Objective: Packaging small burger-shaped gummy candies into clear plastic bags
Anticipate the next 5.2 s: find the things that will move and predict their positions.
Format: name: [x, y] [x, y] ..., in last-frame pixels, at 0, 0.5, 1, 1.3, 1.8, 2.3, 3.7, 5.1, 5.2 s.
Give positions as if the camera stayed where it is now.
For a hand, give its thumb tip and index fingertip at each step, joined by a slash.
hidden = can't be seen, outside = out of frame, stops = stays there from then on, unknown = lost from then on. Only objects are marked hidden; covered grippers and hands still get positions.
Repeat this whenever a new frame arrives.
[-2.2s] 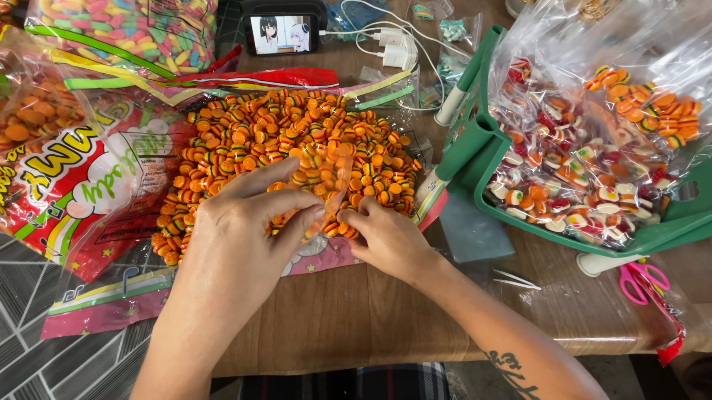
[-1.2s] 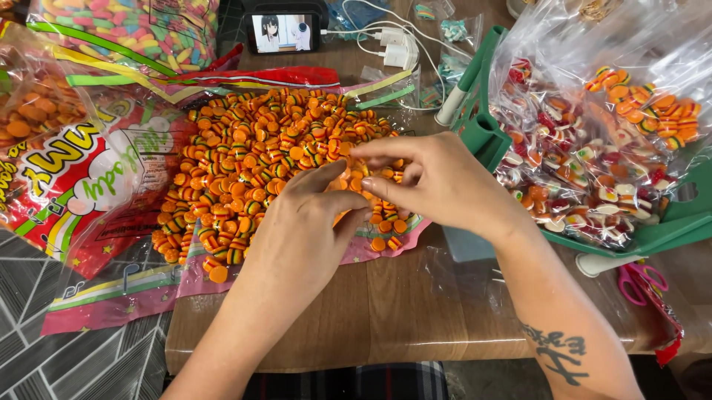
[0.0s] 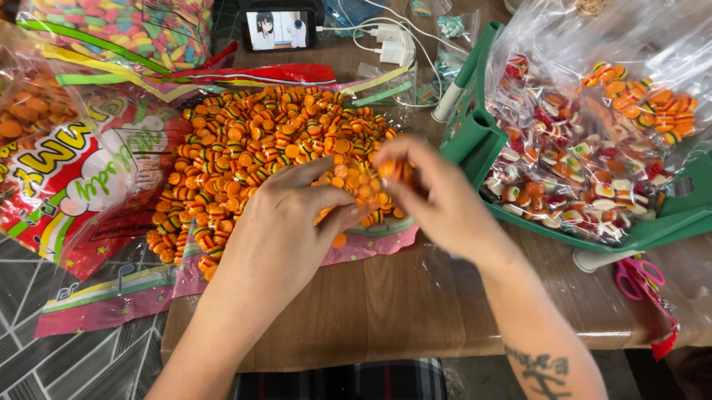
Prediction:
small clear plastic bag: [354, 200] [336, 184] [363, 208] [390, 216] [460, 259] [630, 41] [591, 65] [585, 63] [585, 63]
small clear plastic bag: hidden hidden hidden hidden hidden [466, 280] [466, 280] [484, 280] [484, 279]
left hand: [359, 211]/[355, 208] [328, 185]/[330, 173] [363, 206]/[371, 210] [396, 206]/[403, 193] [381, 227]/[377, 191] [342, 286]/[344, 254] [341, 278]/[347, 255] [487, 283]/[449, 285] [469, 295]/[470, 289]
right hand: [386, 186]/[372, 167] [363, 225]/[361, 216] [388, 165]/[388, 165] [373, 279]/[363, 213] [448, 275]/[439, 231] [647, 31]/outside [594, 72]/[605, 51] [487, 302]/[528, 253] [469, 317]/[519, 259]

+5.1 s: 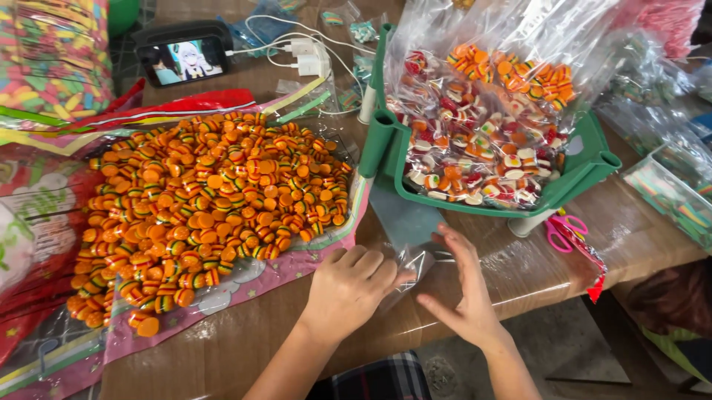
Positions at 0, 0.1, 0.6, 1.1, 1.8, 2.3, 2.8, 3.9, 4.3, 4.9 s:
small clear plastic bag: [409, 270] [406, 270] [242, 307] [50, 351] [219, 277] [210, 258] [177, 246] [209, 238] [190, 255] [221, 237]
left hand: [413, 272]/[378, 282] [396, 288]/[395, 282] outside outside [230, 292]/[231, 284] [232, 245]/[232, 240] [168, 265]/[172, 251] [211, 248]/[212, 241] [178, 257]/[184, 243] [227, 248]/[229, 241]
right hand: [419, 290]/[443, 236] [403, 308]/[430, 244] [334, 398]/[333, 361] [277, 270]/[259, 249] [245, 207]/[240, 189] [215, 231]/[170, 197] [266, 246]/[242, 229] [220, 192]/[191, 175] [254, 258]/[259, 226] [227, 187]/[220, 167]

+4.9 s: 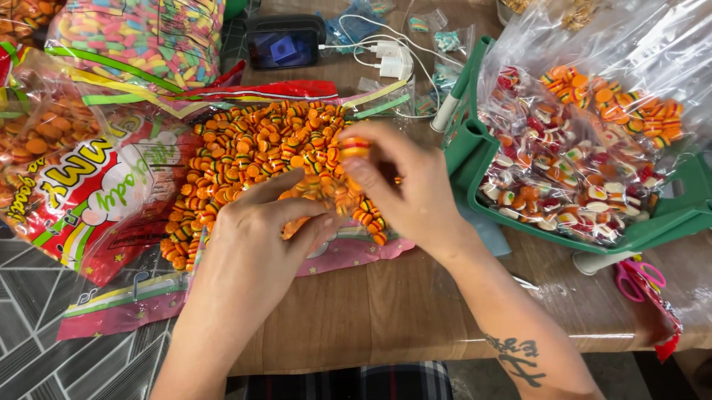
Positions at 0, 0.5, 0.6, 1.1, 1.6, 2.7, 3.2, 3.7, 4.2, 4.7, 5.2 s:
small clear plastic bag: [328, 209] [360, 233] [365, 268] [562, 201] [553, 42] [528, 49] [533, 55] stops
small clear plastic bag: hidden hidden hidden hidden [469, 274] [469, 274] [469, 274] [446, 281] [411, 369] [386, 347] [242, 239]
left hand: [329, 220]/[330, 215] [355, 228]/[363, 213] [361, 241]/[375, 223] [335, 270]/[337, 243] [330, 286]/[333, 258] [332, 282]/[336, 258] [394, 300]/[403, 289] [438, 308]/[436, 307] [404, 385]/[389, 393] [333, 391]/[348, 378] [181, 283]/[191, 267]
right hand: [343, 166]/[339, 147] [350, 290]/[336, 220] [338, 311]/[331, 273] [519, 227]/[526, 192] [546, 47]/[560, 21] [504, 66]/[506, 59] [560, 216]/[561, 206] [466, 328]/[472, 287] [435, 393]/[419, 376] [391, 393]/[377, 325] [360, 231]/[360, 211]

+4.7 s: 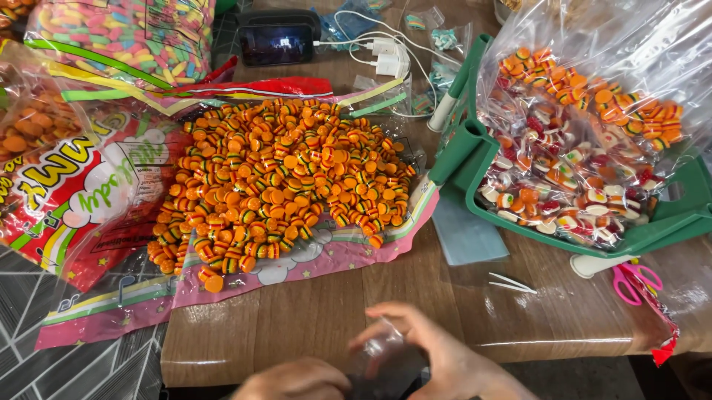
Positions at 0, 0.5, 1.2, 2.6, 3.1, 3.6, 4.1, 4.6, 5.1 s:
small clear plastic bag: [380, 356] [230, 247] [266, 206] [334, 201] [288, 189] [296, 213] [330, 199] [343, 198] [294, 187]
left hand: [326, 399]/[341, 385] [166, 293]/[178, 276] [262, 241]/[265, 231] [345, 201]/[343, 199] [286, 191]/[283, 179] [293, 214]/[290, 207] [337, 215]/[335, 208] [349, 218]/[352, 210] [293, 176]/[289, 163]
right hand: outside/[371, 332] [354, 234]/[354, 214] [368, 226]/[360, 209] [353, 150]/[324, 123] [342, 232]/[341, 202] [350, 225]/[341, 215] [352, 142]/[339, 125] [361, 157]/[348, 144] [375, 162]/[364, 155]

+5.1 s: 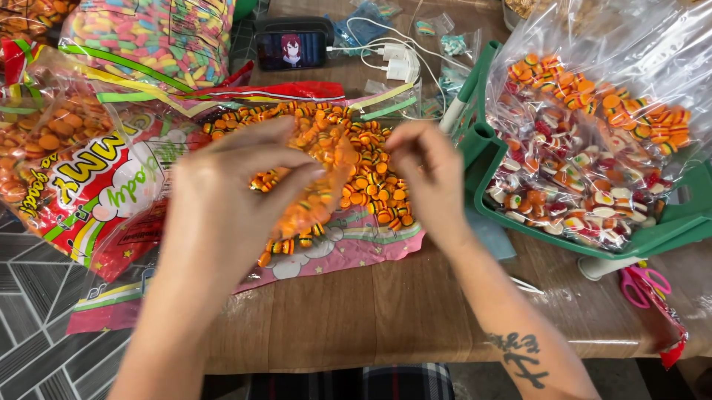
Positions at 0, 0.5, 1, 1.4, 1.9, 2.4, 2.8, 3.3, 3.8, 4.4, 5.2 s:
small clear plastic bag: [317, 183] [265, 201] [341, 206] [384, 214] [527, 185] [539, 60] [530, 69] [537, 63] [538, 68] stops
small clear plastic bag: hidden hidden hidden hidden hidden hidden hidden hidden hidden [479, 245] [515, 270]
left hand: [315, 173]/[312, 161] [260, 187]/[256, 175] [351, 209]/[347, 209] [395, 214]/[400, 205] [332, 260]/[327, 227] [325, 292]/[323, 265] [330, 292]/[329, 268] [332, 290]/[333, 278] [356, 294]/[361, 280] [455, 268]/[460, 270] [491, 271]/[508, 261]
right hand: [390, 162]/[381, 155] [314, 248]/[310, 231] [373, 146]/[362, 114] [378, 269]/[376, 186] [512, 208]/[518, 178] [532, 56]/[557, 48] [523, 104]/[525, 100] [528, 86]/[544, 88] [601, 196]/[612, 191] [519, 278]/[531, 266] [497, 288]/[549, 255]

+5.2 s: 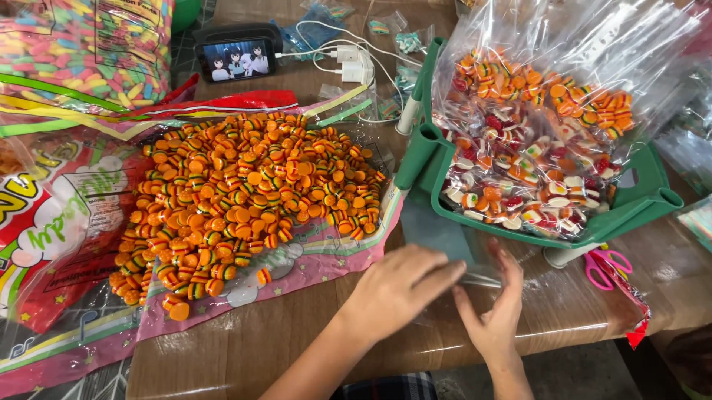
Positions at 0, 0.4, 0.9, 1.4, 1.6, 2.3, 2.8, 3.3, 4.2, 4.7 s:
small clear plastic bag: [467, 270] [412, 322] [328, 378] [67, 378] [78, 350] [257, 206] [92, 219] [93, 234] [170, 230] [180, 231]
left hand: [445, 272]/[458, 262] [410, 368]/[419, 360] outside outside outside [276, 206]/[271, 210] [77, 185]/[69, 174] [81, 227]/[76, 210] [157, 232]/[169, 217] [174, 235]/[179, 231]
right hand: [458, 286]/[503, 249] [431, 362]/[453, 357] outside/[343, 342] [249, 286]/[251, 239] [260, 264]/[258, 248] [232, 140]/[221, 119] [247, 246]/[237, 233] [212, 290]/[206, 265] [279, 226]/[269, 215] [289, 241]/[275, 230]

